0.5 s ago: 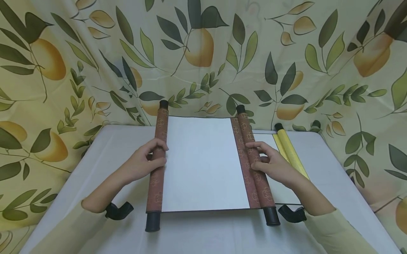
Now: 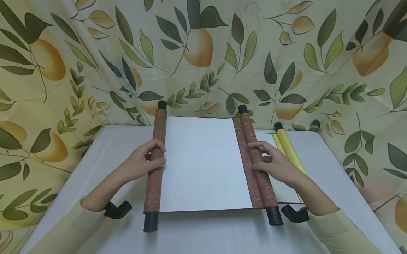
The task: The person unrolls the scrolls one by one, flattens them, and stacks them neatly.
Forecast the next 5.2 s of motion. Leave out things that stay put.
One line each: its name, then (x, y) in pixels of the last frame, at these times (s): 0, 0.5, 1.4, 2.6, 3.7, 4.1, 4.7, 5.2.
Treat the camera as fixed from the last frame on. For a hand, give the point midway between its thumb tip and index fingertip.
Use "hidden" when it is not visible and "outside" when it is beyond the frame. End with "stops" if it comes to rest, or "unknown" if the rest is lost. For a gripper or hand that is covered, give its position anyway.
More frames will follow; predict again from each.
left hand: (172, 157) (173, 155) (169, 155) (161, 154) (151, 154) unknown
right hand: (259, 155) (262, 153) (264, 153) (266, 154) (268, 154) (269, 154) (270, 155) (272, 155)

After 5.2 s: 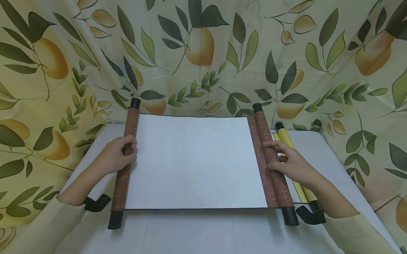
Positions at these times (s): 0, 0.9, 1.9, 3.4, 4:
red-bordered white scroll: (199, 162) (198, 164) (192, 168) stops
left hand: (141, 152) (135, 155) (126, 157) (135, 152) (138, 155)
right hand: (273, 154) (276, 155) (273, 158) (263, 159) (262, 160)

